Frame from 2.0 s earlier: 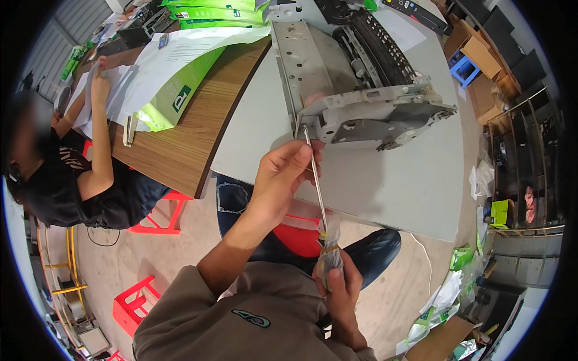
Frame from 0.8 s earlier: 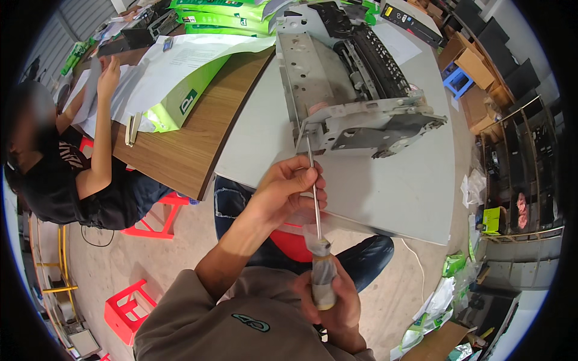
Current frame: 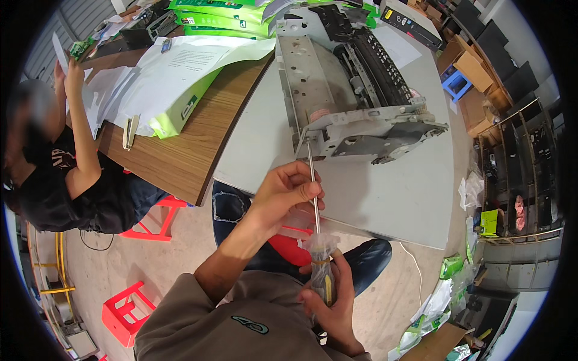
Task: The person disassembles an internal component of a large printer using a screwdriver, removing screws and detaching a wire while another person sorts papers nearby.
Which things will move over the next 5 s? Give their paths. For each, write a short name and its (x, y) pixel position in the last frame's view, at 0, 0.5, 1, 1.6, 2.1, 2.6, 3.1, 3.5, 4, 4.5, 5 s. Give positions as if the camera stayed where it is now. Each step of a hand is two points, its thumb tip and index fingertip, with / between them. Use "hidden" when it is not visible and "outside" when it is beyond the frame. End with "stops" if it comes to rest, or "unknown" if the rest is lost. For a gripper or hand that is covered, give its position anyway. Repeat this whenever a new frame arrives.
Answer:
left hand: (315, 186)/(318, 179) (315, 186)/(317, 183) (315, 190)/(319, 184) (320, 184)/(328, 184) (319, 191)/(326, 185) (320, 192)/(319, 184) (315, 187)/(331, 181) (318, 181)/(330, 173) (316, 181)/(331, 178) (317, 185)/(321, 187) (308, 145)/(307, 118)
right hand: (312, 290)/(331, 248) (307, 291)/(323, 248) (306, 287)/(329, 246) (307, 282)/(332, 243) (309, 278)/(334, 240) (307, 281)/(328, 244) (312, 284)/(330, 250) (313, 280)/(331, 246) (316, 282)/(333, 249) (303, 287)/(330, 249) (323, 280)/(346, 245)

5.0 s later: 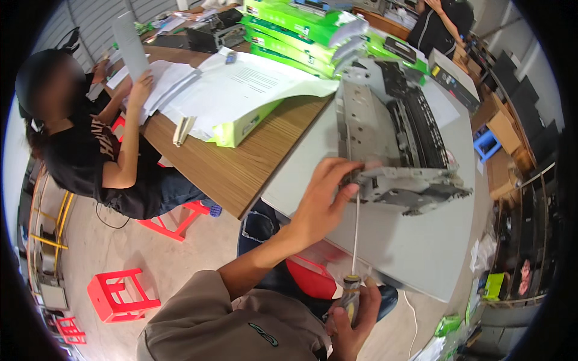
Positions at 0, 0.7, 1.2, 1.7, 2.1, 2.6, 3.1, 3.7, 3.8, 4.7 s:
long screwdriver with plastic-wrapped yellow handle: (354, 265) (387, 277) (378, 278) (375, 274) (372, 274) (372, 276) (374, 275) (376, 274) (374, 274) (369, 271)
left hand: (354, 188)/(358, 164) (379, 206)/(384, 189) (377, 206)/(384, 190) (373, 202)/(378, 189) (370, 202)/(378, 190) (369, 202)/(375, 192) (378, 248)/(386, 246) (383, 242)/(384, 237) (377, 243)/(381, 238) (375, 241)/(377, 237)
right hand: (340, 307)/(365, 281) (375, 313)/(400, 307) (379, 308)/(396, 291) (377, 313)/(386, 288) (395, 304)/(377, 286) (379, 309)/(378, 287) (389, 302)/(379, 287) (386, 316)/(375, 295) (391, 313)/(373, 292) (388, 307)/(360, 288)

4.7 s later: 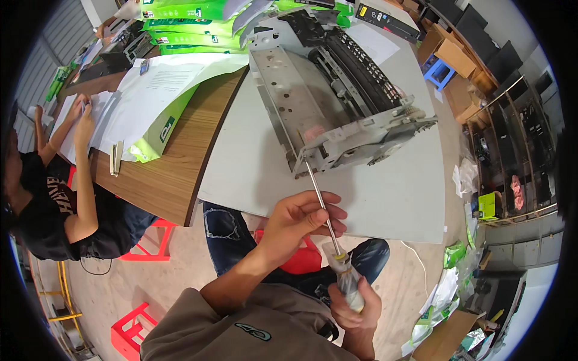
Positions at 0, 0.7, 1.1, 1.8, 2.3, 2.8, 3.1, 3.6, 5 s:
long screwdriver with plastic-wrapped yellow handle: (335, 244) (333, 247) (332, 247) (317, 261) (426, 136) (431, 112) (452, 138) (438, 252) (379, 264)
gray metal printer chassis with black rollers: (329, 97) (329, 95) (330, 94) (317, 97) (313, 91) (314, 92) (317, 92) (328, 110) (328, 110)
left hand: (328, 210)/(332, 203) (305, 165)/(298, 150) (297, 160)/(297, 150) (243, 143)/(239, 136) (250, 147)/(241, 133) (256, 145)/(248, 131) (259, 149)/(251, 133) (287, 213)/(267, 189) (313, 211)/(314, 203)
right hand: (371, 276)/(335, 261) (337, 283)/(351, 255) (357, 276)/(339, 249) (346, 289)/(336, 262) (430, 153)/(433, 138) (437, 113)/(441, 109) (470, 156)/(471, 151) (461, 295)/(465, 274) (415, 296)/(411, 281)

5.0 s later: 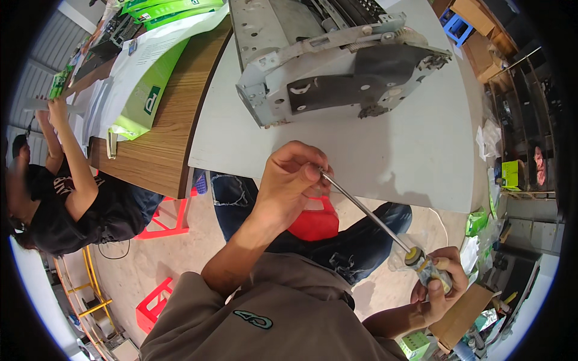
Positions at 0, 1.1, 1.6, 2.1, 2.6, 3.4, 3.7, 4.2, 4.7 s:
long screwdriver with plastic-wrapped yellow handle: (397, 241) (342, 237) (330, 234) (311, 226) (320, 221) (316, 216) (304, 241) (314, 231) (330, 219)
left hand: (311, 172)/(316, 161) (284, 136)/(311, 138) (275, 139)/(300, 139) (263, 137)/(282, 134) (290, 137)/(307, 126) (297, 135)/(309, 120) (301, 135)/(314, 123) (320, 142)/(315, 137) (323, 149)/(323, 147)
right hand: (437, 283)/(434, 261) (362, 285)/(359, 256) (344, 288)/(355, 251) (330, 283)/(333, 250) (325, 278)/(343, 246) (309, 268)/(332, 238) (306, 266)/(329, 238) (309, 263)/(328, 234) (345, 263)/(331, 236)

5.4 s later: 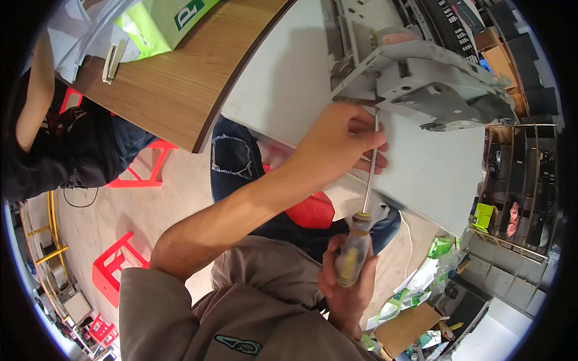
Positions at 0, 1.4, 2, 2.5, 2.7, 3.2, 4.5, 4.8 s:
long screwdriver with plastic-wrapped yellow handle: (365, 208) (368, 204) (361, 204) (358, 200) (355, 204) (366, 201) (347, 198) (351, 200)
left hand: (385, 134)/(382, 140) (386, 149)/(379, 149) (377, 157)/(371, 149) (375, 155)/(369, 153) (374, 154)/(370, 154) (379, 156)/(369, 155) (376, 147)/(366, 140) (372, 126)/(373, 116)
right hand: (382, 257)/(356, 227) (380, 254)/(354, 226) (349, 259)/(357, 221) (351, 256)/(356, 218) (340, 258)/(343, 216) (386, 248)/(353, 226) (325, 249)/(339, 215) (329, 257)/(340, 223)

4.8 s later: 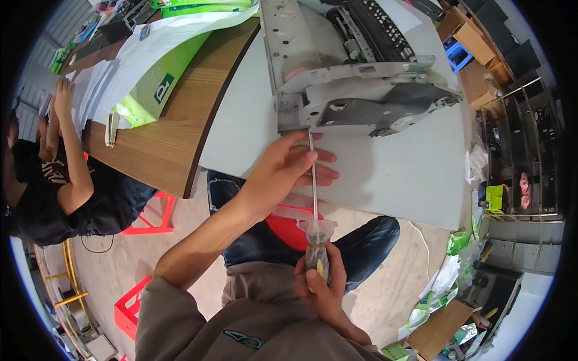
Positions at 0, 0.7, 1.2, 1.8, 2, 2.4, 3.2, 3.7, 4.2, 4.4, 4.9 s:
long screwdriver with plastic-wrapped yellow handle: (315, 218) (329, 214) (332, 221) (336, 228) (338, 229) (342, 223) (347, 237) (339, 216) (350, 217) stops
left hand: (314, 152)/(320, 140) (322, 145)/(324, 125) (323, 147)/(328, 131) (333, 155)/(329, 129) (332, 155)/(329, 134) (332, 153)/(342, 146) (337, 172)/(346, 165) (330, 205)/(343, 202) (335, 204)/(347, 195) stops
right hand: (308, 271)/(318, 240) (326, 265)/(334, 238) (329, 269)/(347, 250) (327, 272)/(348, 248) (323, 269)/(353, 245) (364, 265)/(336, 237) (372, 268)/(352, 245) (310, 271)/(347, 249) (340, 275)/(349, 257) (339, 275)/(349, 254) (338, 272)/(339, 255)

